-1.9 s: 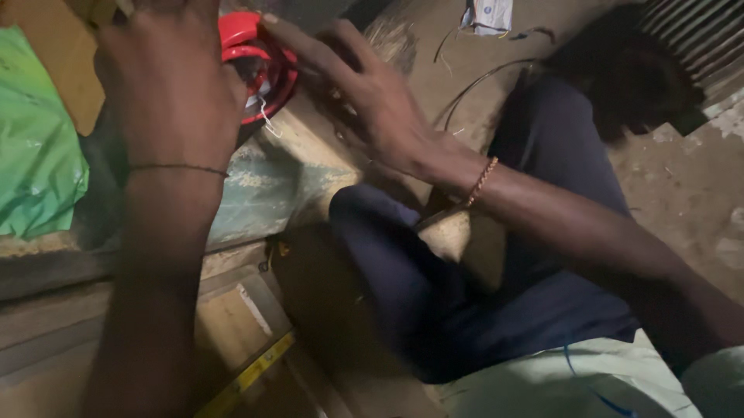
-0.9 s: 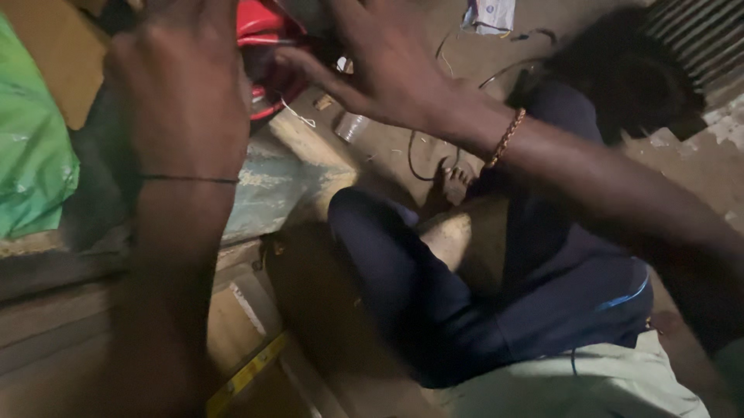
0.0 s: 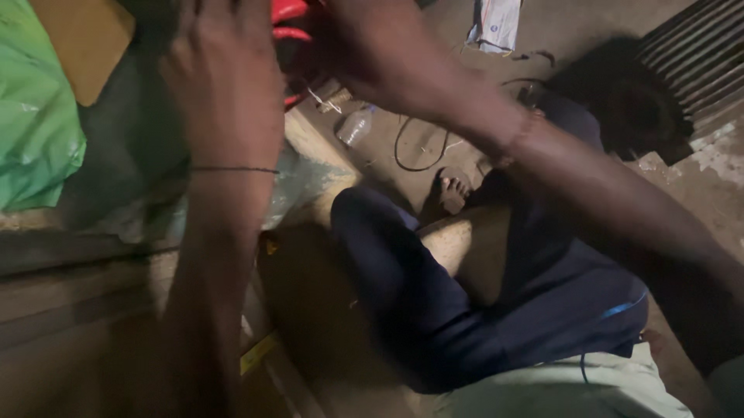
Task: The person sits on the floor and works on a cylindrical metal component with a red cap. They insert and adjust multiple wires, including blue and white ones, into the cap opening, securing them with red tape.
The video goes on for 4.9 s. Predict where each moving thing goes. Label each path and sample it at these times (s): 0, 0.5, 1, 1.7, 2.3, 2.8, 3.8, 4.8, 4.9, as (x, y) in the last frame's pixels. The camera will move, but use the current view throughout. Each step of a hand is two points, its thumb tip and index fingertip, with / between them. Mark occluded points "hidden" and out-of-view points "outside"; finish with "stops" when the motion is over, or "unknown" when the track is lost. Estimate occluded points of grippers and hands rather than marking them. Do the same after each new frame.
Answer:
steel cylinder with red cap: (279, 7) outside outside outside outside outside outside outside outside
twisted white wire loop: (321, 100) (321, 100) (308, 73) hidden hidden (312, 70) hidden (317, 101) (317, 101)
black cable with red tape: (295, 34) (334, 46) (329, 43) (327, 46) (325, 42) (293, 46) (301, 54) (331, 77) (334, 80)
left hand: (250, 26)/outside (250, 40)/outside (263, 51)/outside (249, 49)/outside (246, 52)/outside (247, 43)/outside (266, 90)/(166, 10) (259, 80)/(171, 8) (257, 96)/(176, 20)
right hand: (307, 64)/(300, 11) (330, 141)/(336, 94) (323, 123)/(318, 92) (308, 106)/(310, 81) (307, 100)/(306, 73) (318, 65)/(326, 33) (296, 66)/outside (401, 94)/outside (557, 129)/(548, 67)

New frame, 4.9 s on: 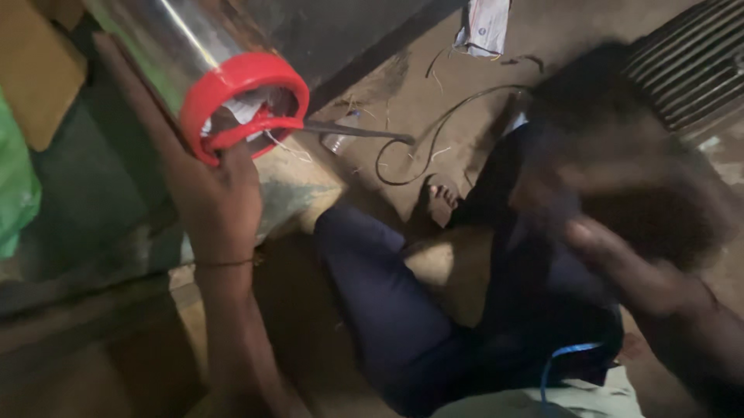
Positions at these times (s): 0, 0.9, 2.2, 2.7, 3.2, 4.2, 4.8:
steel cylinder with red cap: (188, 37) (202, 75) (181, 16) (168, 14) (161, 14) (172, 22) (168, 47)
blue plastic ribbon: (564, 352) (564, 352) (557, 208) hidden hidden hidden hidden
black cable with red tape: (308, 125) (283, 124) (255, 130) hidden hidden (245, 106) (248, 106)
left hand: (225, 145)/(125, 78) (209, 154)/(109, 97) (228, 121)/(110, 58) (221, 155)/(110, 71) (226, 148)/(104, 71) (233, 143)/(106, 67) (274, 192)/(240, 168)
right hand: (541, 204)/(532, 136) (601, 413)/(583, 389) (299, 166)/(287, 139) (262, 123)/(207, 76) (254, 130)/(190, 74) (301, 135)/(257, 105) (282, 134)/(216, 79)

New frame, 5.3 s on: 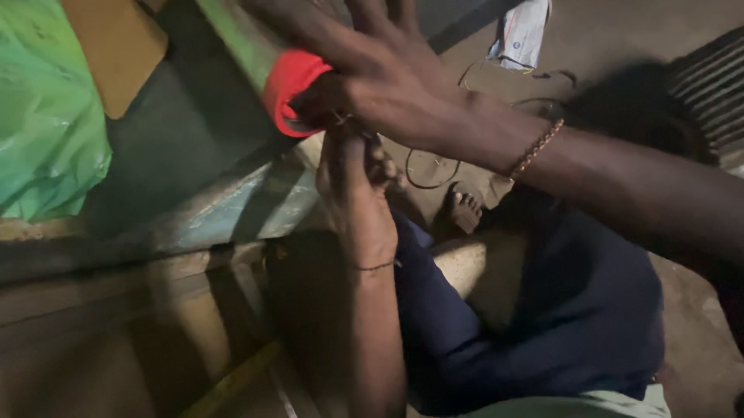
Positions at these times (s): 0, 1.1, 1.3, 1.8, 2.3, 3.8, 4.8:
steel cylinder with red cap: (258, 35) (259, 39) (256, 27) (250, 19) (257, 22) (259, 18) (242, 20)
twisted white wire loop: (342, 118) (358, 234) (322, 209) (362, 163) (348, 147) (293, 164) (328, 84)
blue plastic ribbon: hidden (433, 145) (415, 146) hidden hidden hidden hidden
black cable with red tape: (312, 73) (316, 62) (317, 66) (335, 77) (334, 74) (316, 62) (332, 70)
left hand: (350, 132)/(363, 132) (389, 270)/(407, 270) (353, 230)/(354, 217) (337, 132)/(317, 152) (311, 131)/(308, 148) (315, 126)/(289, 132) (326, 136)/(306, 115)
right hand: (338, 115)/(311, 98) (327, 127)/(305, 110) (338, 125)/(305, 107) (353, 122)/(308, 91) (359, 124)/(331, 97) (360, 103)/(332, 91) (344, 111)/(304, 86)

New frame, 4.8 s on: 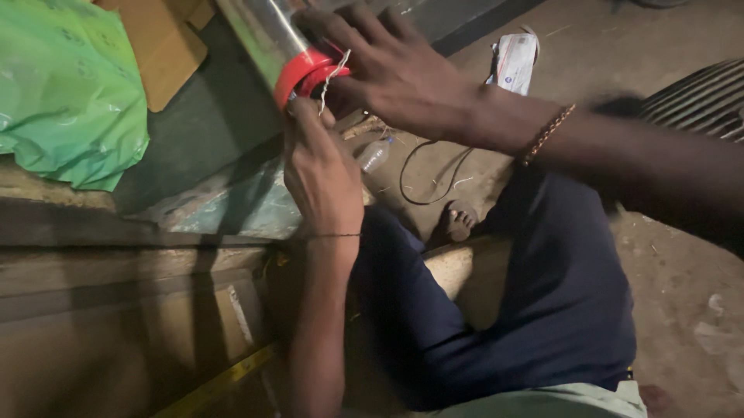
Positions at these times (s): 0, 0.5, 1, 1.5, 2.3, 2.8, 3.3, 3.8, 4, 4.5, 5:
steel cylinder with red cap: (270, 29) (286, 6) (286, 6) (286, 6) (286, 6) (286, 6) (286, 6) (286, 6) (286, 6) (284, 16) (287, 22)
twisted white wire loop: (332, 79) (318, 87) (303, 96) (288, 105) (344, 187) (379, 221) (420, 211) (372, 140) (367, 135) (356, 116) (340, 112)
black cable with red tape: (337, 72) (374, 90) (383, 91) (375, 105) (385, 147) (385, 147) (385, 147) (375, 98) (376, 89) stops
left hand: (329, 123)/(314, 103) (342, 117)/(315, 87) (345, 113)/(292, 81) (346, 114)/(307, 117) (381, 208)/(372, 198) (413, 228)/(401, 204) (346, 133)/(336, 126) (316, 84)/(292, 104) (306, 91)/(280, 88) (308, 90)/(279, 10) (308, 88)/(281, 7)
right hand: (345, 105)/(314, 82) (332, 121)/(321, 82) (327, 110)/(337, 56) (367, 174)/(377, 144) (407, 207)/(417, 170) (426, 242)/(425, 213) (452, 211)/(456, 204) (402, 147)/(415, 137) (398, 153)/(408, 144) (385, 130)/(398, 131) (363, 135)/(375, 129)

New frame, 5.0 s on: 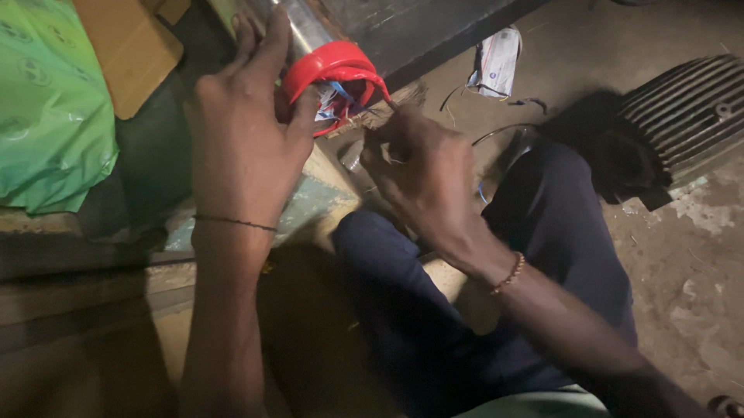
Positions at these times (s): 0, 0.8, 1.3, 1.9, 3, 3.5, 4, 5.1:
steel cylinder with red cap: (293, 23) outside outside outside outside outside outside outside
twisted white wire loop: (345, 121) (334, 104) (339, 100) (330, 86) (375, 115) (375, 115) (375, 115) hidden
blue plastic ribbon: (337, 93) (337, 93) (337, 93) (337, 93) (337, 93) (396, 126) (354, 104) (442, 139)
black cable with red tape: (384, 93) (383, 88) (386, 98) (383, 96) (380, 100) (374, 125) (381, 103) (374, 84)
left hand: (313, 96)/(283, 5) (309, 90)/outside (308, 92)/(276, 2) (307, 95)/(273, 7) (301, 95)/(270, 14) (296, 98)/(271, 9) (300, 92)/outside (305, 90)/(278, 3)
right hand: (370, 145)/(384, 139) (345, 127)/(356, 122) (337, 131)/(350, 130) (326, 122)/(338, 110) (467, 143)/(467, 127) (411, 146)/(385, 103) (440, 121)/(440, 118) (357, 154)/(341, 121)

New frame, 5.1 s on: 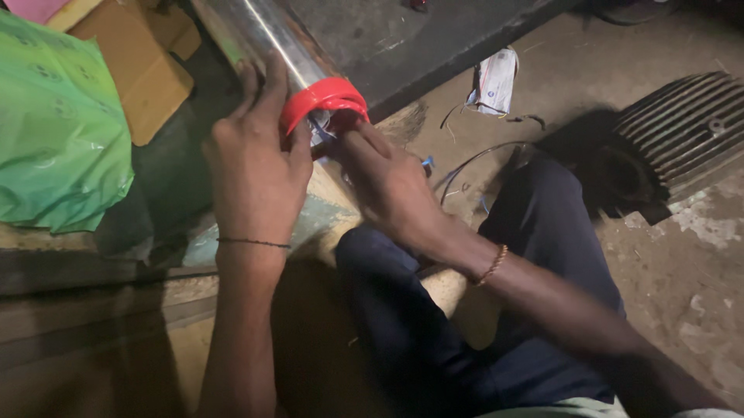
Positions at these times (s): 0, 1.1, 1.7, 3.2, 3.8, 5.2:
steel cylinder with red cap: (267, 46) (271, 35) (266, 30) (271, 41) (263, 28) (262, 20)
twisted white wire loop: hidden (337, 142) (340, 144) hidden (336, 165) (329, 156)
blue plastic ribbon: (425, 163) (371, 140) (331, 134) (325, 123) (375, 121) (346, 148)
black cable with red tape: (363, 114) (368, 131) (366, 121) (368, 122) (365, 111) (365, 119)
right hand: (349, 177)/(334, 148) (371, 206)/(348, 172) (344, 166)/(353, 138) (331, 162)/(332, 142) (336, 150)/(342, 133) (341, 202)/(342, 173)

